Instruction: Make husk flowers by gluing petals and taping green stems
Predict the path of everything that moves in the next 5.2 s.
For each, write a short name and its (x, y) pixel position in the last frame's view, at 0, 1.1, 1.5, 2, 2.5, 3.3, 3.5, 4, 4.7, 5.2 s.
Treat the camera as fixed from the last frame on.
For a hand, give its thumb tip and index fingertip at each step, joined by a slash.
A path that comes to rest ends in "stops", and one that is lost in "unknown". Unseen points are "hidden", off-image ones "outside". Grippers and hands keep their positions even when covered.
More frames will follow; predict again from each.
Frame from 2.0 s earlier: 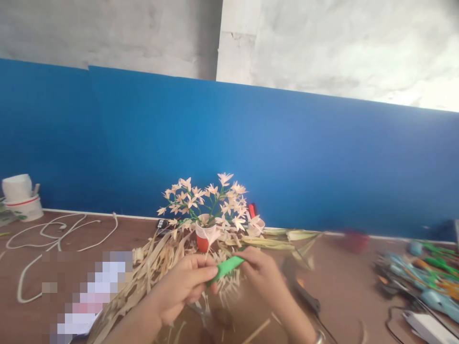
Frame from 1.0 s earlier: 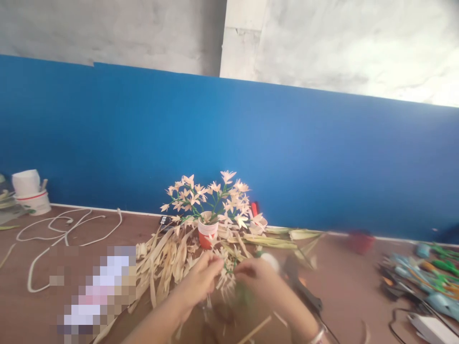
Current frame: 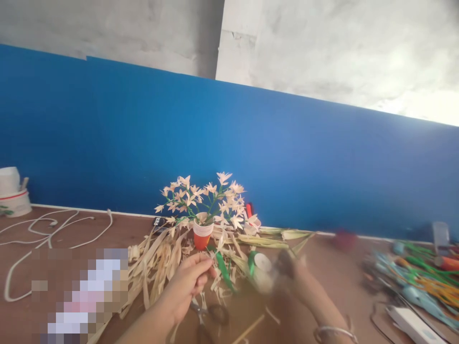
black hot glue gun: (287, 265) (233, 263) (235, 263) (234, 265) (235, 262) (233, 266) (233, 265) (238, 244) (229, 246) (240, 259)
husk flower on wire stem: (220, 243) (215, 238) (217, 238) (217, 239) (217, 238) (217, 238) (209, 232) (240, 277) (234, 266) (209, 230)
left hand: (216, 260)/(211, 266) (210, 256)/(206, 260) (211, 257)/(207, 261) (210, 257)/(207, 261) (211, 256)/(207, 261) (211, 256)/(207, 261) (206, 251)/(204, 255) (230, 287)/(225, 290) (229, 278)/(223, 283) (203, 247)/(203, 253)
right hand: (283, 273)/(281, 265) (232, 269)/(232, 273) (233, 268)/(232, 273) (234, 270)/(233, 275) (236, 270)/(235, 275) (236, 272)/(237, 277) (241, 272)/(240, 274) (253, 266)/(240, 237) (239, 267)/(232, 238) (236, 262)/(239, 265)

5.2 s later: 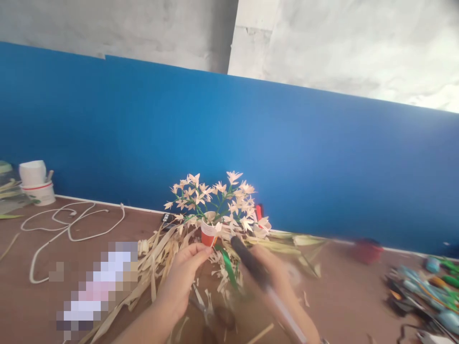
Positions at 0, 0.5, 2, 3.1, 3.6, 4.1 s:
black hot glue gun: (251, 265) (240, 265) (242, 265) hidden (295, 276) hidden
husk flower on wire stem: (217, 230) (219, 232) (222, 235) (229, 244) (224, 232) (223, 235)
left hand: (211, 248)/(211, 254) (214, 250)/(211, 258) (216, 253)/(213, 261) (223, 264)/(219, 270) (218, 251)/(212, 259) (216, 250)/(209, 260)
right hand: (246, 266)/(248, 270) (233, 269)/(233, 272) (239, 271)/(237, 277) unknown

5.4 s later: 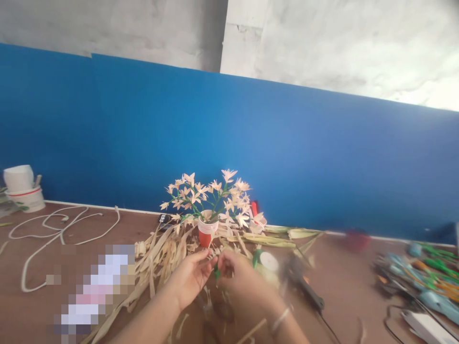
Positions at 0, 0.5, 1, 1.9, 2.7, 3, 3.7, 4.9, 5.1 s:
husk flower on wire stem: (213, 232) (215, 228) (220, 233) (224, 234) (222, 233) (224, 235) (226, 236) (221, 233) (225, 236)
green ribbon tape strip: (217, 272) (226, 275) (232, 267) (221, 261) (218, 248) (219, 249) (219, 251) (218, 248) (222, 254)
left hand: (211, 252)/(210, 250) (210, 249)/(211, 248) (215, 254)/(215, 251) (218, 252)/(219, 253) (217, 253)/(217, 258) (219, 255)/(218, 258) (222, 257)/(221, 259) (218, 254)/(217, 257) (222, 257)/(220, 261)
right hand: (223, 283)/(219, 272) (237, 290)/(234, 277) (244, 279)/(242, 269) (223, 260)/(228, 264) (221, 250)/(226, 253) (221, 251)/(227, 257) (221, 248)/(227, 259) (224, 250)/(221, 257) (224, 250)/(221, 258)

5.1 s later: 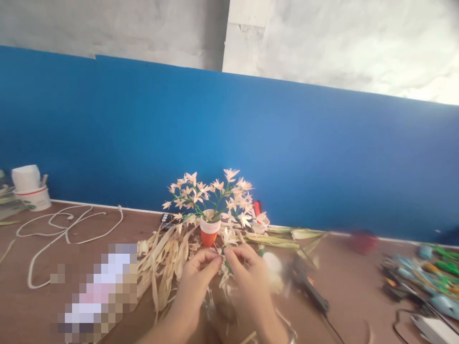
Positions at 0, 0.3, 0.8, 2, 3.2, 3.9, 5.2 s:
husk flower on wire stem: (227, 236) (226, 236) (227, 240) (217, 246) (213, 240) (213, 237) (213, 243)
left hand: (224, 257)/(222, 261) (226, 258)/(224, 266) (222, 253)/(221, 248) (221, 252)/(220, 261) (219, 253)/(219, 255) (220, 250)/(218, 261) (221, 254)/(220, 263)
right hand: (226, 250)/(223, 257) (225, 251)/(222, 258) (228, 251)/(230, 262) (220, 262)/(225, 251) (224, 257)/(223, 264) (223, 253)/(219, 264) (225, 262)/(220, 270)

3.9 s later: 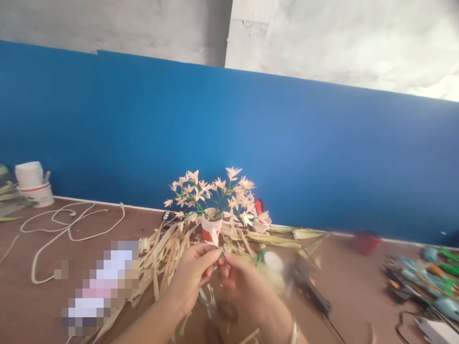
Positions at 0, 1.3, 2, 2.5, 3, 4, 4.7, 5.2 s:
husk flower on wire stem: (214, 236) (214, 242) (212, 242) (211, 244) (215, 237) (214, 243) (211, 245) (206, 243)
right hand: (225, 252)/(220, 263) (226, 261)/(222, 269) (226, 261)/(222, 266) (225, 261)/(220, 271) (224, 260)/(220, 271) (228, 262)/(225, 274) (226, 262)/(220, 269) (222, 259)/(217, 267)

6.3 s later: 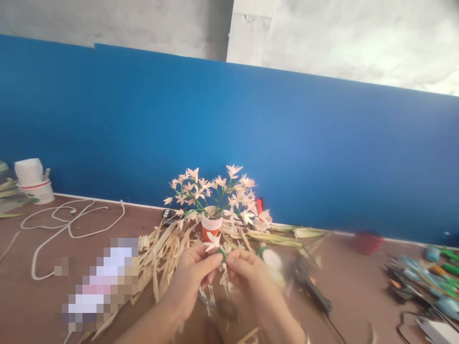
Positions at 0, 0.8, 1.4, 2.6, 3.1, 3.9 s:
husk flower on wire stem: (213, 243) (210, 243) (216, 242) (230, 241) (230, 241) (229, 247)
green ribbon tape strip: (222, 254) (222, 259) (225, 267) (224, 256) stops
left hand: (223, 254)/(219, 262) (223, 254)/(220, 266) (225, 255)/(217, 266) (224, 251)/(221, 252) (229, 262)/(223, 257) (219, 262)/(221, 265)
right hand: (225, 259)/(230, 271) (228, 258)/(225, 268) (230, 248)/(224, 249) (229, 246)/(230, 255) (229, 248)/(229, 256) (226, 253)/(227, 263)

